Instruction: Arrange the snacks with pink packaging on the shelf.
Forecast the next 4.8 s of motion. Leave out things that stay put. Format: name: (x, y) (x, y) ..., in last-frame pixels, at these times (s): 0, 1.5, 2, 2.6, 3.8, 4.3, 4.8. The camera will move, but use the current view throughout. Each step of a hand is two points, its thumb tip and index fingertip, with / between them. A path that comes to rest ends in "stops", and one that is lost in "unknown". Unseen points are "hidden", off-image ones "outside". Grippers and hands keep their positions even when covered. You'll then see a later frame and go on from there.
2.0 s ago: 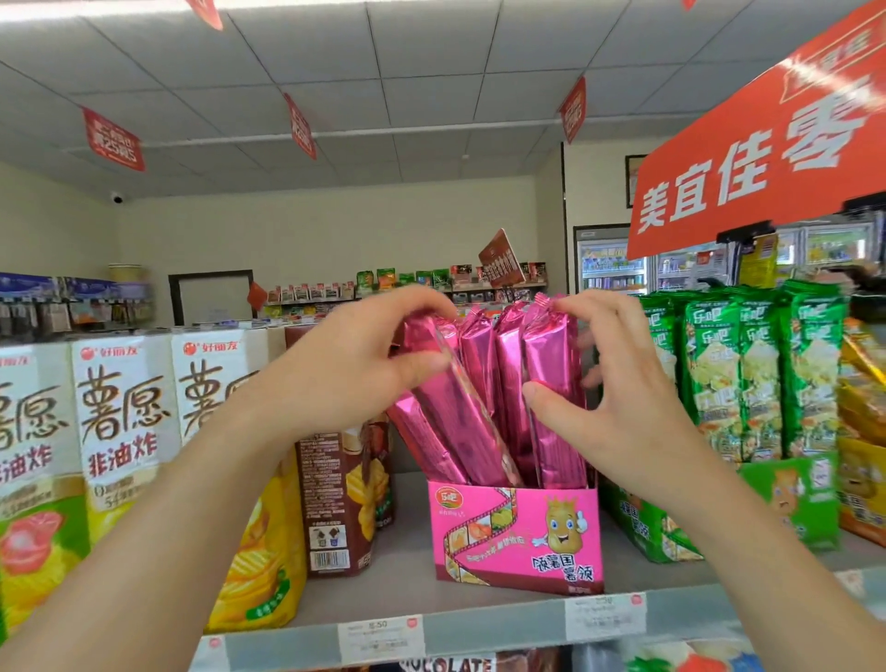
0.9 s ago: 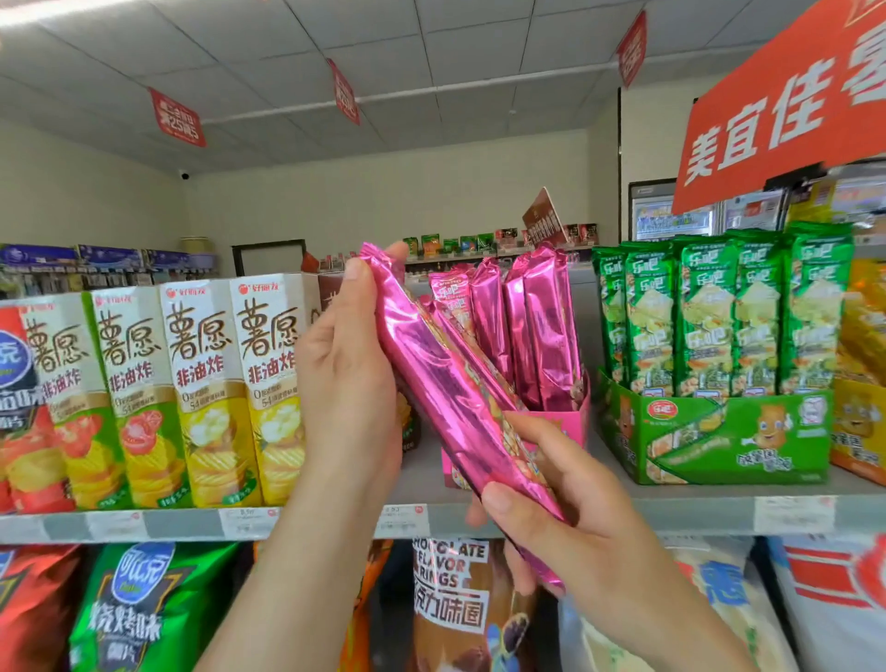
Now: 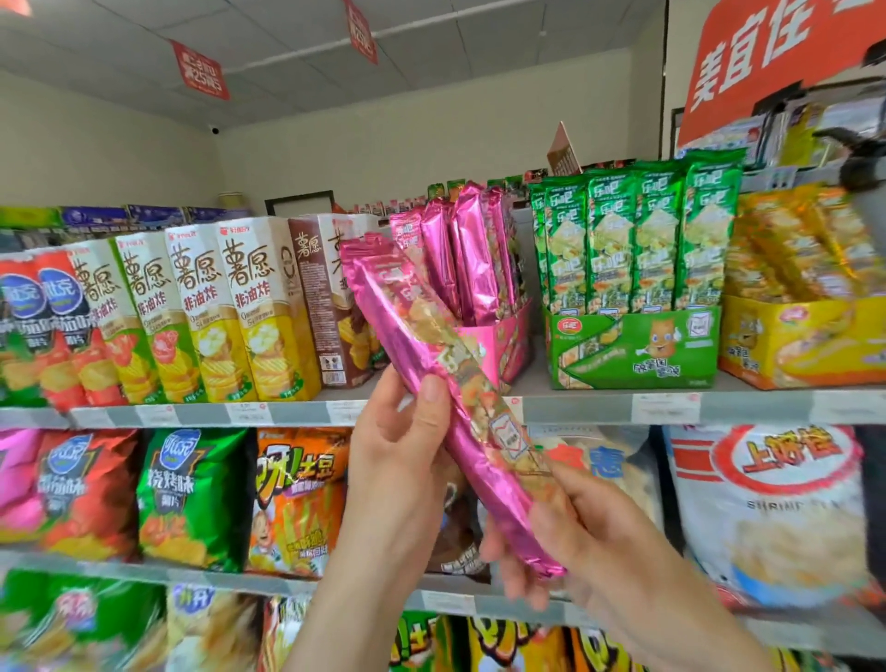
pink foil snack pack: (454, 405) (372, 343) (383, 307) (369, 222) (451, 268) (456, 271) (450, 276)
left hand: (448, 371)/(456, 349) (358, 311)/(380, 276) (369, 272)/(399, 249) (353, 118)/(369, 81) (469, 252)/(452, 189) (388, 200)/(421, 190) (417, 225)/(409, 209)
right hand: (526, 514)/(474, 479) (378, 462)/(409, 406) (389, 406)/(412, 383) (385, 329)/(414, 304) (455, 227)/(438, 185) (444, 228)/(448, 198) (417, 224)/(428, 218)

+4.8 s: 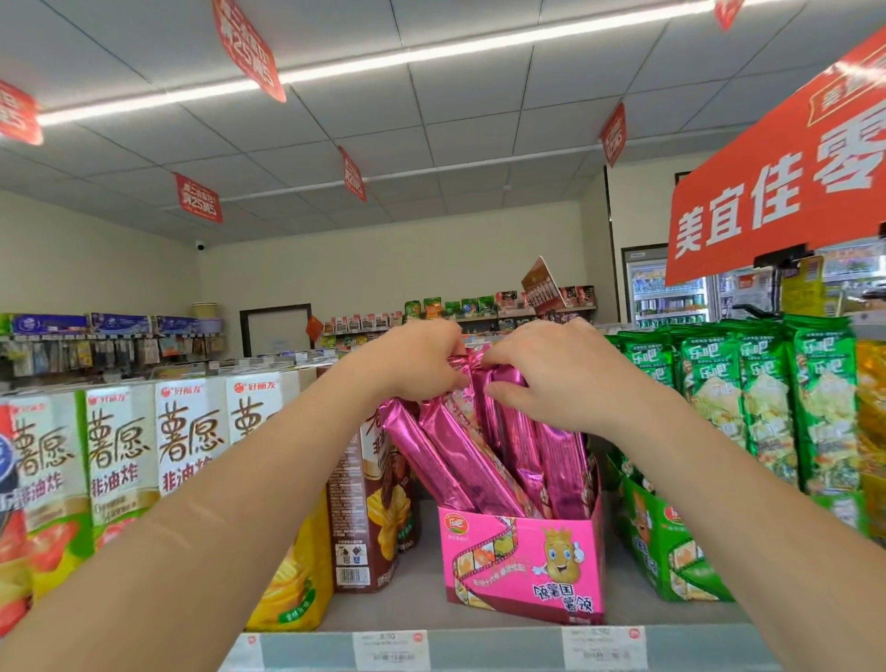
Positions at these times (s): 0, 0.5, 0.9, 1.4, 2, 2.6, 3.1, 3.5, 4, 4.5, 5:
pink foil snack pack: (521, 443) (507, 432) (507, 432) (507, 432) (507, 432) (507, 432) (507, 432) (507, 432) (507, 432) (507, 432) hidden
pink foil snack pack: (465, 405) (392, 277) (367, 348) (395, 551) (397, 628) (388, 611) (422, 557) (426, 537) (410, 568) (454, 536) (446, 373)
left hand: (467, 374)/(453, 354) (356, 200)/(339, 176) (239, 248)/(215, 251) (369, 453)/(318, 424) (376, 546)/(308, 486) (297, 506)/(309, 469) outside/(475, 618) outside/(439, 592) (441, 611)/(415, 530) (450, 565)/(469, 496) (454, 326)/(408, 230)
right hand: (478, 379)/(483, 368) (462, 359)/(474, 367) (472, 418)/(453, 347) (489, 613)/(453, 564) outside/(436, 638) outside/(485, 670) outside/(474, 663) outside outside outside (515, 537)/(542, 499)

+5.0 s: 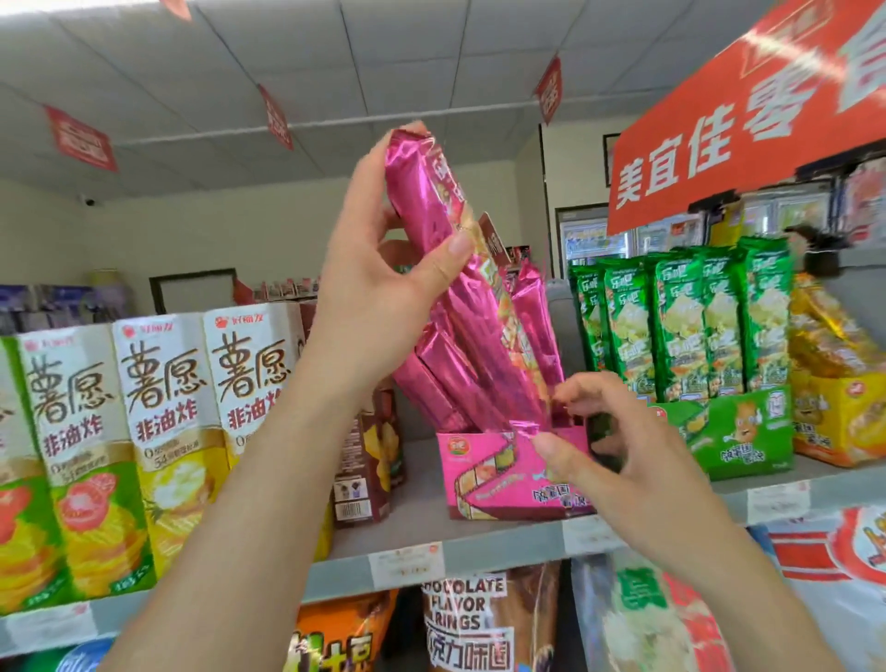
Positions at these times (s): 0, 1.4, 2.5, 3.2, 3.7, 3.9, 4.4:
pink foil snack pack: (471, 284) (525, 353) stops
pink foil snack pack: hidden (475, 384) (455, 301) (473, 506) (477, 535) (474, 537) (481, 487)
left hand: (475, 238)/(423, 135) (479, 347)/(451, 302) (416, 229)/(375, 176) (422, 415)/(379, 400) (364, 415)/(378, 459) (406, 435)/(393, 428) (535, 535)/(521, 497)
right hand: (535, 438)/(552, 406) (552, 411)/(560, 421) (550, 402)/(557, 395) (534, 617)/(484, 497) (540, 649)/(500, 586) (537, 654)/(508, 611) (525, 613)/(506, 582)

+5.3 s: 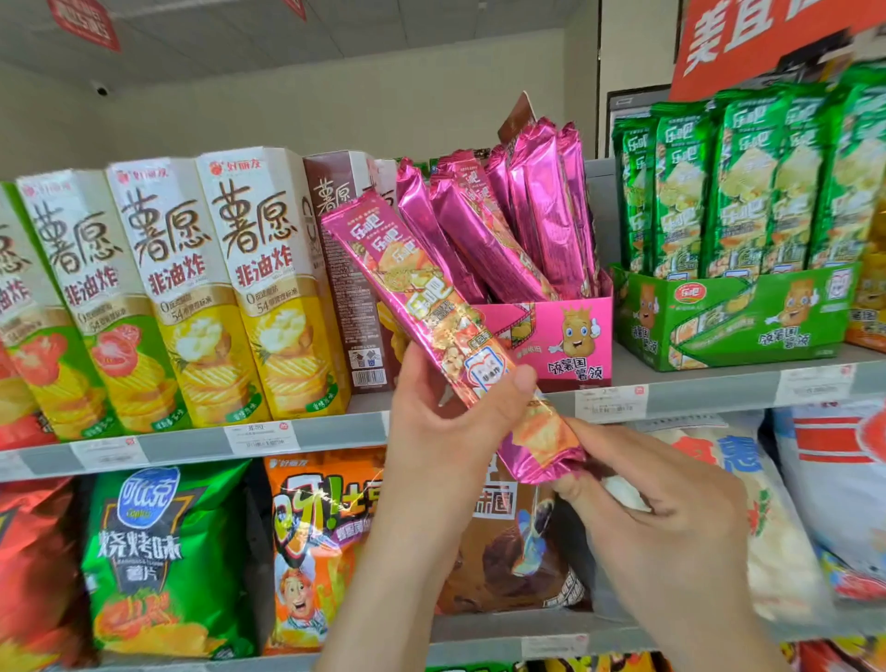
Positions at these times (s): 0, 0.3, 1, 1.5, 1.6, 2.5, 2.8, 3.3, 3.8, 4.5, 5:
pink foil snack pack: (550, 218) (550, 218) (550, 218) (550, 218) (550, 218) (550, 218) (550, 218) (553, 229) (599, 220) hidden hidden
pink foil snack pack: (450, 337) (445, 338) (439, 284) (540, 274) (529, 290) (455, 258) (384, 223) (403, 101) (509, 187) (534, 234) (534, 218)
pink foil snack pack: (435, 238) (435, 238) (435, 238) (435, 238) (435, 238) (435, 238) (435, 238) (435, 238) (435, 238) (478, 244) (485, 213)
left hand: (529, 370)/(497, 329) (492, 361)/(481, 324) (465, 334)/(484, 299) (528, 328)/(490, 264) (549, 331)/(499, 270) (442, 146)/(419, 139) (374, 107)/outside (391, 33)/outside (512, 135)/(485, 48) (458, 185)/(465, 147) (486, 180)/(493, 137)
right hand: (538, 468)/(544, 391) (542, 506)/(512, 399) (539, 442)/(519, 381) (495, 469)/(505, 409) (492, 460)/(521, 429) (523, 419)/(499, 326) (513, 214)/(485, 169) (512, 207)/(517, 143) (573, 180)/(547, 119) (501, 181)/(493, 136) (507, 187)/(529, 72)

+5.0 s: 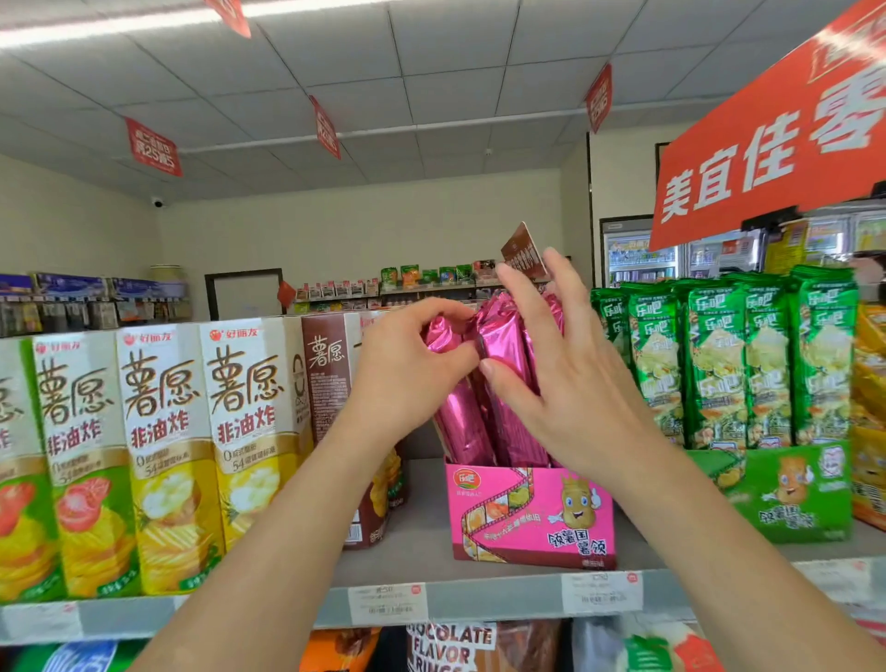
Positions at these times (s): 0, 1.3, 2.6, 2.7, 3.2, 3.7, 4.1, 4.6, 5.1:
pink foil snack pack: (460, 396) (408, 549) outside outside outside (533, 668) (463, 651) (471, 645) (506, 622)
left hand: (469, 344)/(476, 307) (383, 427)/(340, 340) (352, 567)/(376, 544) (380, 556)/(393, 553) (367, 547)/(393, 553) (558, 628)/(507, 570) (510, 647)/(453, 586) (497, 620)/(427, 549) (534, 628)/(461, 589)
right hand: (486, 358)/(505, 265) (516, 435)/(571, 340) outside outside outside outside outside outside outside

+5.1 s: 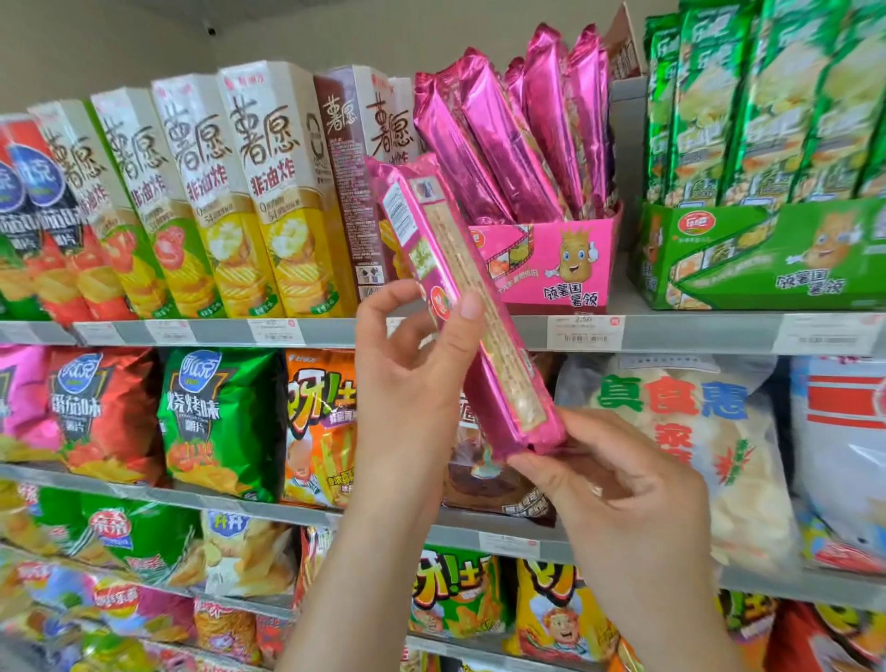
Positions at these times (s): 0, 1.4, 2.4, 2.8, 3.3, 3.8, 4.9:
pink foil snack pack: (468, 308) (483, 276) (329, 93) (342, 6) (491, 103) (504, 137) (515, 145)
pink foil snack pack: hidden hidden hidden (469, 137) (469, 137) (471, 183) (431, 75)
left hand: (482, 300)/(439, 292) (449, 198)/(456, 193) outside outside (534, 70)/outside (414, 155)/(464, 114) outside
right hand: (506, 457)/(515, 407) (542, 437)/(598, 414) (404, 75)/outside (496, 66)/(489, 55) (475, 26)/outside (479, 60)/(499, 54) (510, 84)/(484, 58)

